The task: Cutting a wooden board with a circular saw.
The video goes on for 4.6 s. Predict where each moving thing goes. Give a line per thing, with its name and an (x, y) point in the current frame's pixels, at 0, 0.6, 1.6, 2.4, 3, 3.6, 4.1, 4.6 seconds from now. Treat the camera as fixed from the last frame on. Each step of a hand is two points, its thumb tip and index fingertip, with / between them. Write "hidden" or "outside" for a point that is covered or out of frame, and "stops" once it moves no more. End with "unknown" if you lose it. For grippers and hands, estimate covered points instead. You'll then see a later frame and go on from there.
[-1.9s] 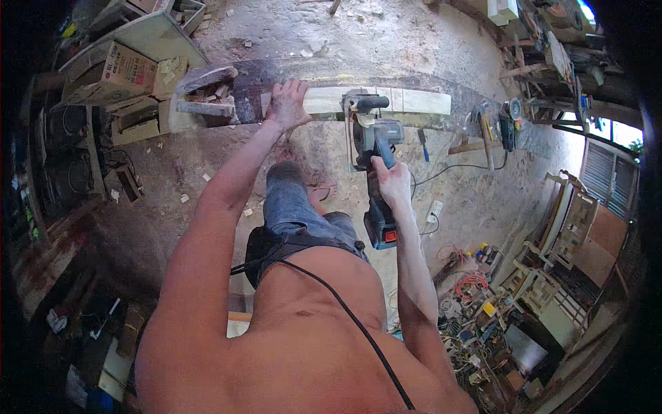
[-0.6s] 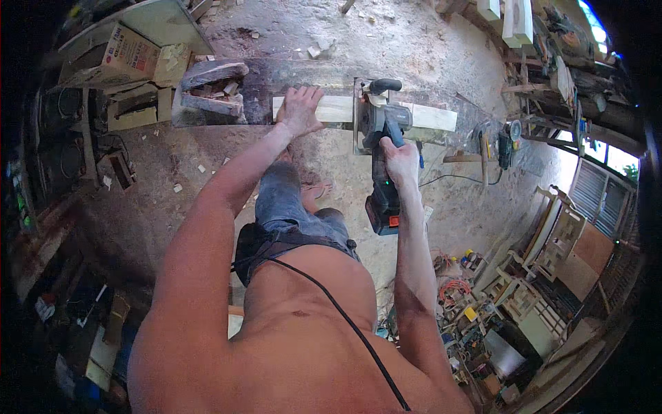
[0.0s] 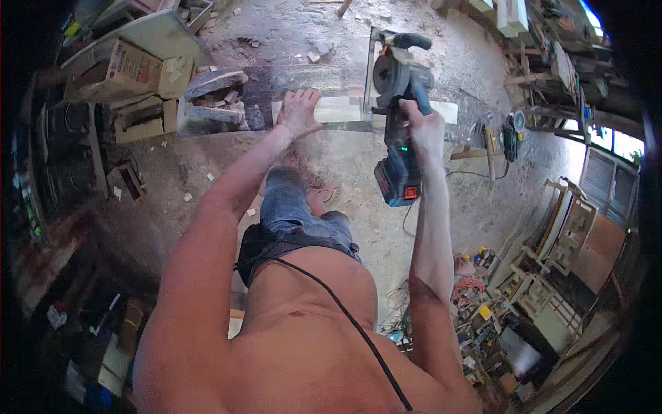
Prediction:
pale wooden board: (357, 109) (368, 96) (356, 83) (373, 74) (332, 91) (333, 104) (346, 105) (349, 107)
cordless circular saw: (401, 93) (413, 254) hidden (398, 277) (403, 258) (426, 200) (423, 152) (424, 148)
left hand: (323, 125)/(319, 97) (319, 105)/(320, 86) (296, 30)/(274, 28) (375, 94)/(365, 66) (322, 76)/(330, 81) (330, 100)/(331, 119) (346, 121)/(344, 93) (357, 123)/(347, 97)
right hand: (403, 101)/(402, 115) (413, 263)/(409, 269) (359, 298)/(358, 298) (397, 282)/(392, 286) (402, 265)/(400, 269) (423, 214)/(423, 214) (420, 159)/(423, 168) (422, 155)/(426, 170)

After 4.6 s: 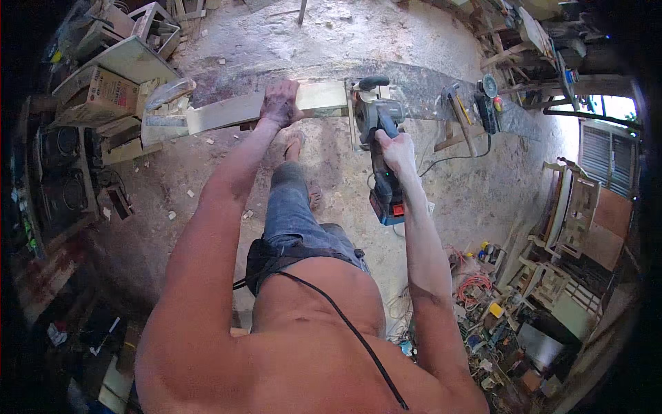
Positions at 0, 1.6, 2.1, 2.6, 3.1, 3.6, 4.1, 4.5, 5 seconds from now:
pale wooden board: (300, 97) (294, 87) (297, 100) (301, 98) (298, 100) (300, 100) (286, 90) (288, 93) (297, 100)
cordless circular saw: (380, 124) (430, 127) (389, 132) (386, 124) (385, 106) (387, 80) (433, 136) (417, 135) (373, 128)
left hand: (309, 112)/(297, 88) (309, 96)/(294, 78) (302, 113)/(296, 89) (301, 113)/(298, 88) (306, 114)/(299, 88) (306, 114)/(299, 88) (304, 94)/(289, 78) (305, 95)/(292, 78) (298, 111)/(294, 89)
right hand: (377, 131)/(388, 150) (430, 134)/(429, 150) (388, 140)/(396, 158) (386, 132)/(393, 147) (385, 112)/(396, 131) (386, 84)/(394, 101) (433, 146)/(429, 160) (416, 146)/(411, 160) (373, 137)/(381, 154)

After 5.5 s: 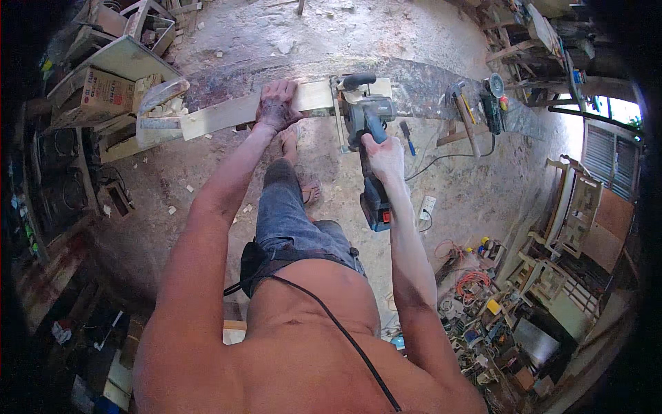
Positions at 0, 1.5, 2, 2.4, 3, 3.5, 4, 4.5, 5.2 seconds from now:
pale wooden board: (296, 98) (289, 81) (291, 91) (290, 98) (292, 100) (296, 100) (295, 101) (292, 85) (294, 86)
cordless circular saw: (369, 124) (409, 231) (396, 255) (365, 154) (360, 125) (360, 105) (357, 79) (428, 171) (400, 241)
left hand: (306, 111)/(296, 85) (303, 88)/(292, 80) (298, 106)/(288, 76) (292, 114)/(287, 85) (302, 113)/(291, 87) (305, 114)/(295, 88) (305, 114)/(295, 87) (297, 93)/(287, 82) (308, 101)/(295, 70)
right hand: (365, 135)/(373, 152) (407, 241)/(408, 247) (391, 266)/(390, 270) (365, 165)/(374, 175) (357, 133)/(369, 151) (357, 113)/(371, 134) (355, 87)/(368, 107) (424, 197)/(431, 196) (382, 283)/(381, 285)

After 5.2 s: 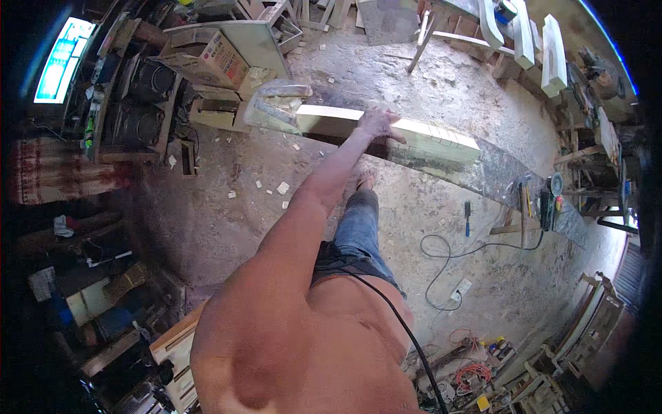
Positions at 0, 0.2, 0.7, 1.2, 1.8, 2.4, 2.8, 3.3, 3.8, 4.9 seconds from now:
pale wooden board: (395, 131) (392, 132) (379, 96) (381, 124) (393, 115) (390, 128) (390, 133) (395, 134) (395, 135) (387, 126)
cordless circular saw: (435, 299) (424, 310) (401, 331) (397, 322) (428, 299) (449, 258) (464, 193) (467, 185) (472, 176) (501, 141)
left hand: (404, 148)/(400, 118) (399, 151)/(398, 118) (388, 107)/(372, 92) (384, 111)/(378, 125) (387, 120)/(389, 114) (384, 139)/(389, 118) (411, 151)/(416, 122) (417, 154)/(415, 128) (417, 154)/(417, 129) (417, 141)/(410, 123)
right hand: (400, 336)/(399, 338) (397, 339)/(395, 340) (397, 333)/(392, 336) (392, 327)/(388, 331) (419, 310)/(419, 313) (444, 269)/(441, 278) (459, 203)/(459, 215) (464, 194)/(463, 205) (466, 181)/(468, 196) (503, 149)/(500, 163)

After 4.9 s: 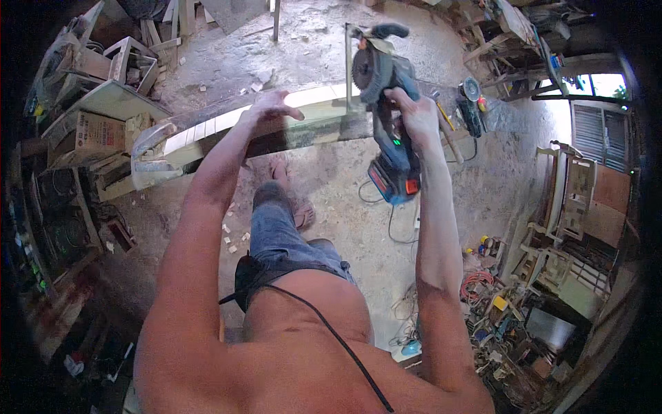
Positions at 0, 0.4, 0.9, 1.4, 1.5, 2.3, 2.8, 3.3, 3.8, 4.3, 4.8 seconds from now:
pale wooden board: (265, 118) (259, 117) (271, 126) (270, 129) (269, 129) (267, 129) (264, 116) (267, 131) (265, 133) stops
cordless circular saw: (385, 85) (393, 127) (365, 151) (361, 139) (359, 132) (360, 98) (398, 147) (358, 148) (357, 149) (351, 134) (347, 113)
left hand: (300, 119)/(287, 102) (295, 120)/(283, 101) (305, 134)/(294, 109) (306, 134)/(297, 109) (305, 135)/(296, 110) (306, 135)/(296, 108) (300, 116)/(289, 102) (300, 137)/(291, 109) (299, 136)/(290, 114) stops
right hand: (390, 93)/(393, 107) (392, 136)/(391, 150) (363, 164)/(371, 176) (359, 152)/(366, 164) (357, 143)/(366, 157) (361, 106)/(370, 120) (395, 159)/(396, 174) (355, 158)/(365, 173) (353, 162)/(360, 177) (350, 147)/(360, 163) (345, 122)/(360, 139)

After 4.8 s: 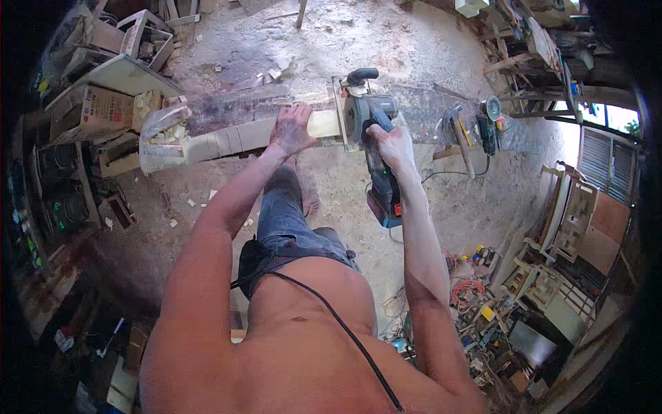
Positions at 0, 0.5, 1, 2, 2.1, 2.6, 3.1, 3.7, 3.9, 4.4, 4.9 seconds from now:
pale wooden board: (281, 130) (287, 112) (287, 106) (296, 128) stops
cordless circular saw: (372, 118) (441, 145) (418, 228) (398, 157) (399, 151) (398, 163) (398, 158) (399, 159) (398, 155) (399, 149) (399, 132)
left hand: (320, 138)/(312, 112) (316, 117)/(309, 107) (311, 115)/(305, 96) (326, 141)/(320, 111) stops
right hand: (370, 127)/(382, 145) (439, 161)/(438, 172) (414, 234)/(413, 242) (392, 169)/(397, 178) (396, 162)/(397, 176) (396, 177)/(399, 188) (398, 171)/(399, 184) (398, 173)/(401, 183) (396, 167)/(400, 177) (397, 160)/(401, 175) (397, 144)/(402, 156)

